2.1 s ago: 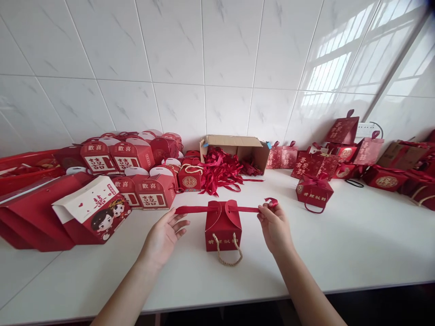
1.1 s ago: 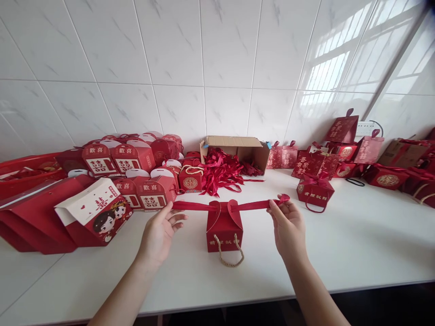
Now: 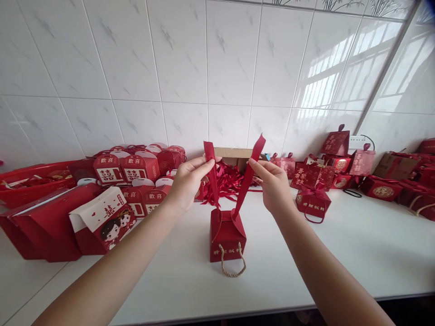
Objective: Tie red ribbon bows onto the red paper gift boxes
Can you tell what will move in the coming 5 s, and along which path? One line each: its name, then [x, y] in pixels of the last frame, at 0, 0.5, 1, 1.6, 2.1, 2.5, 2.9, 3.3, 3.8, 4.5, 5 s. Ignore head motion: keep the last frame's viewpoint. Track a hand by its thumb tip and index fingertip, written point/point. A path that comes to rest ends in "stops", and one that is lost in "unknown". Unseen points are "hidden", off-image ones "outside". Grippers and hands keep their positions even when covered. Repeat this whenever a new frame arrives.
red satin ribbon: [238, 201] [238, 198] [237, 199] [232, 180] [222, 180] [242, 208] [224, 188] [223, 191] [225, 184] [224, 222] [225, 224]
left hand: [216, 161]/[221, 157] [218, 160]/[221, 153] [224, 159]/[230, 155] [229, 172]/[227, 155] [217, 163]/[224, 160] [212, 176]/[208, 156] [226, 186]/[223, 194] [220, 171]/[226, 195] [199, 196]/[202, 180] [184, 237]/[182, 240] [218, 227]/[210, 216]
right hand: [251, 161]/[249, 166] [247, 156]/[246, 167] [239, 159]/[237, 160] [238, 167]/[229, 173] [237, 181]/[225, 181] [247, 181]/[242, 188] [237, 182]/[227, 186] [237, 185]/[227, 186] [258, 182]/[254, 190] [272, 207]/[273, 199] [231, 218]/[235, 207]

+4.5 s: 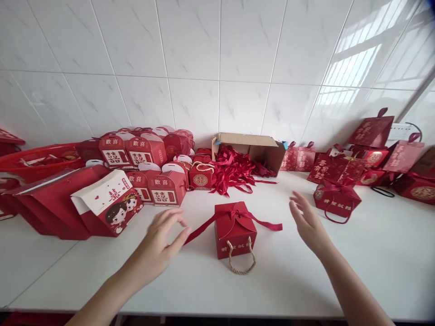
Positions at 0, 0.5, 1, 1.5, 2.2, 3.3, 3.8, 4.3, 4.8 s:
red gift box with gold rope handle: [235, 232] [236, 231] [236, 231] [236, 231] [237, 230] [241, 240] [239, 245] [239, 247] [241, 242]
red satin ribbon: [234, 215] [234, 216] [235, 215] [237, 215] [237, 216] [257, 214] [256, 209] [243, 215] [242, 217]
left hand: [189, 228]/[187, 230] [227, 220]/[218, 207] [232, 222]/[220, 221] [234, 216]/[221, 214] [231, 215]/[220, 218] [233, 222]/[222, 210] [243, 201]/[237, 188] [231, 220]/[229, 196] [229, 217]/[219, 227]
right hand: [290, 202]/[290, 193] [241, 210]/[245, 198] [245, 211]/[261, 225] [249, 211]/[263, 223] [255, 218]/[268, 226] [278, 210]/[276, 217] [262, 212]/[260, 222] [241, 211]/[242, 220] [245, 211]/[244, 219]

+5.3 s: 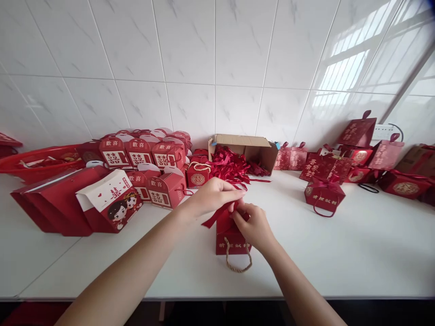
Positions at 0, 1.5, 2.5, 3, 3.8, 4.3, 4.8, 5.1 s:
red gift box with gold rope handle: [233, 235] [232, 234] [229, 246] stops
red satin ribbon: [228, 209] [232, 208] [236, 222] [231, 222] [231, 230] stops
left hand: [248, 193]/[244, 209] [228, 209]/[228, 209] [231, 220]/[233, 220] [228, 221]/[232, 223] [221, 212]/[225, 218] [228, 227]/[222, 226] [231, 214]/[222, 225] [228, 223]/[218, 224]
right hand: [234, 213]/[232, 220] [236, 211]/[232, 212] [246, 219]/[243, 212] [233, 214]/[229, 208] [244, 226]/[224, 234] [245, 225]/[226, 236] stops

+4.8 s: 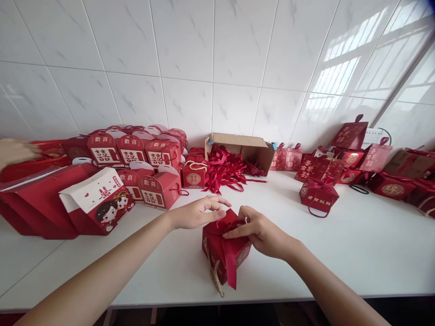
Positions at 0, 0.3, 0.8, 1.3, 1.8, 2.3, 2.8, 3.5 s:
left hand: [228, 216]/[218, 227] [225, 225]/[215, 226] [233, 217]/[227, 223] [237, 222]/[228, 226] [236, 222]/[226, 226] [238, 227]/[229, 230] [237, 231]/[224, 230] [237, 232]/[224, 234]
right hand: [244, 227]/[222, 238] [245, 229]/[223, 239] [240, 223]/[235, 222] [241, 214]/[243, 217] [244, 215]/[244, 213] [244, 212]/[249, 213] [248, 213]/[255, 215] [249, 213]/[258, 217]

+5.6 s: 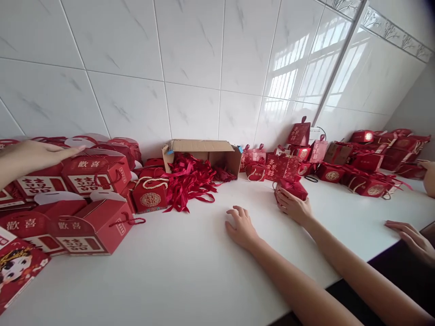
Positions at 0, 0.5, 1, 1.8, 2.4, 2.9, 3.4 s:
red double-happiness box with arched flaps: hidden hidden [72, 156] [191, 291] [210, 242] [215, 237] [218, 236]
red double-happiness box with arched flaps: hidden hidden outside [135, 296] [133, 263] [169, 250] [174, 247]
right hand: [229, 223]/[226, 214] [230, 223]/[227, 213] [232, 223]/[230, 210] [238, 224]/[230, 220] [232, 260]/[224, 214] [220, 259]/[221, 211] [223, 260]/[221, 212]

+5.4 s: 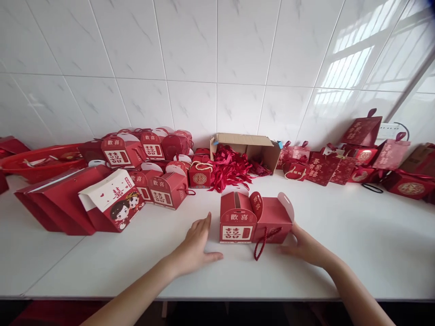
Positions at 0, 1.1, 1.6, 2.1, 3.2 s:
red square box with gold emblem: hidden hidden [148, 154] [140, 126] [203, 214]
left hand: [220, 255]/[214, 216] [163, 187]/[146, 171] [156, 148]/[135, 145] [153, 136]/[114, 119] [204, 226]/[187, 192]

